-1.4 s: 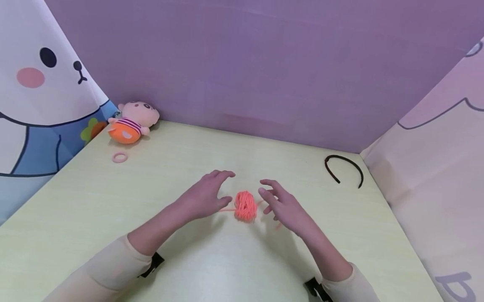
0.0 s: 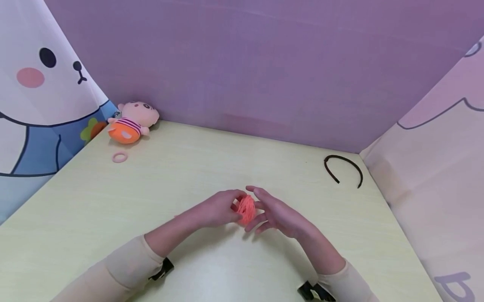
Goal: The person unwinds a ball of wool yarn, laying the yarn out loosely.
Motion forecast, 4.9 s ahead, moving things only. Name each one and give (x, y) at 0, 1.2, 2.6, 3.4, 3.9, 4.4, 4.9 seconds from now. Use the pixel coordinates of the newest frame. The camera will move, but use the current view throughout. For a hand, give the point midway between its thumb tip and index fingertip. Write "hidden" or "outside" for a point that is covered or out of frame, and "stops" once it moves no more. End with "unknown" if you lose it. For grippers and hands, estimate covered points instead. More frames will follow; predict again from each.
coral ball of yarn: (247, 210) (257, 203) (256, 202) (260, 200) (267, 194) (262, 197) (260, 196)
left hand: (243, 209) (251, 206) (229, 192) (215, 170) (205, 165) (225, 189) (239, 212)
right hand: (248, 190) (254, 184) (251, 190) (256, 188) (263, 183) (258, 184) (262, 179)

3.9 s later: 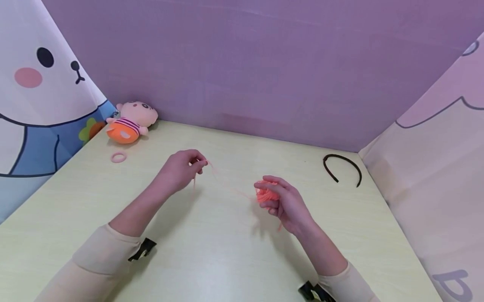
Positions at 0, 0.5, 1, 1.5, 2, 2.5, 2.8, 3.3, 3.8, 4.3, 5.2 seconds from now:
left hand: (204, 164) (224, 189) (239, 212) (226, 195) (217, 174) (209, 168) (201, 171) (195, 175) (234, 195) (234, 196) (211, 163)

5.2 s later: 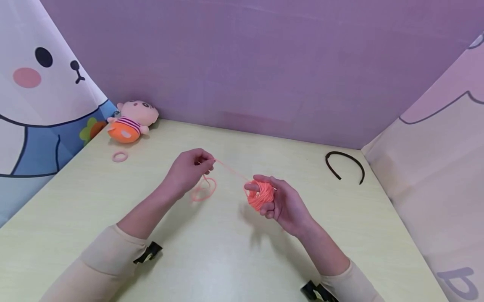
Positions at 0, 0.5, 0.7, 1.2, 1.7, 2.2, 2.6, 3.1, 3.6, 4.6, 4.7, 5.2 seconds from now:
left hand: (212, 162) (204, 152) (201, 150) (204, 155) (236, 185) (237, 191) (233, 183) (234, 196) (222, 183) (226, 186) (231, 191) (240, 205)

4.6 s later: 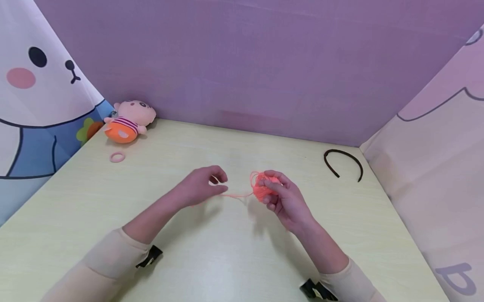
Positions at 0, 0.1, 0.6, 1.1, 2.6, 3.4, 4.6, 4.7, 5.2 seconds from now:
left hand: (224, 185) (230, 190) (238, 204) (222, 182) (208, 158) (239, 200) (208, 158) (207, 155) (205, 150)

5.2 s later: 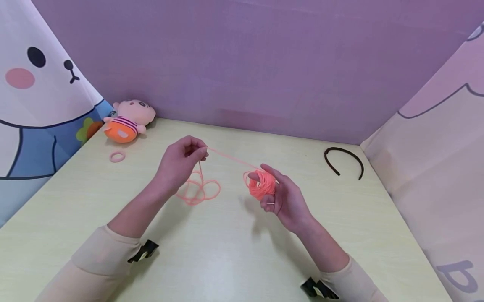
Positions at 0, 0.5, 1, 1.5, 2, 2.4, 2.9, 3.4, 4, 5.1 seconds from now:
coral ball of yarn: (262, 185) (267, 182) (267, 184) (263, 187) (256, 187) (263, 183) (265, 183) (265, 185) (258, 189) (254, 193)
left hand: (204, 149) (197, 146) (211, 160) (242, 188) (241, 190) (231, 179) (217, 167) (204, 160) (230, 182) (220, 167)

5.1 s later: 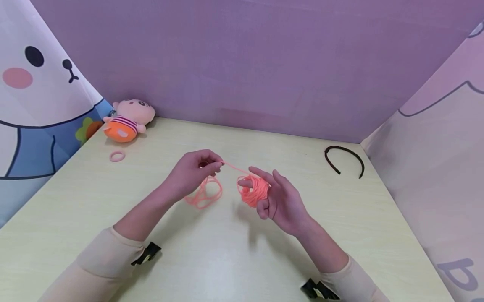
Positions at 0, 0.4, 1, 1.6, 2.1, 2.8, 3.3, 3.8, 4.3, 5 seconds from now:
coral ball of yarn: (255, 191) (263, 185) (264, 185) (261, 184) (261, 184) (259, 182) (257, 183) (260, 187) (268, 181) (256, 186)
left hand: (220, 166) (216, 164) (218, 173) (243, 199) (229, 186) (212, 168) (205, 162) (199, 150) (197, 152) (242, 188)
right hand: (260, 171) (269, 168) (271, 168) (271, 168) (270, 169) (269, 170) (268, 173) (268, 170) (276, 167) (264, 170)

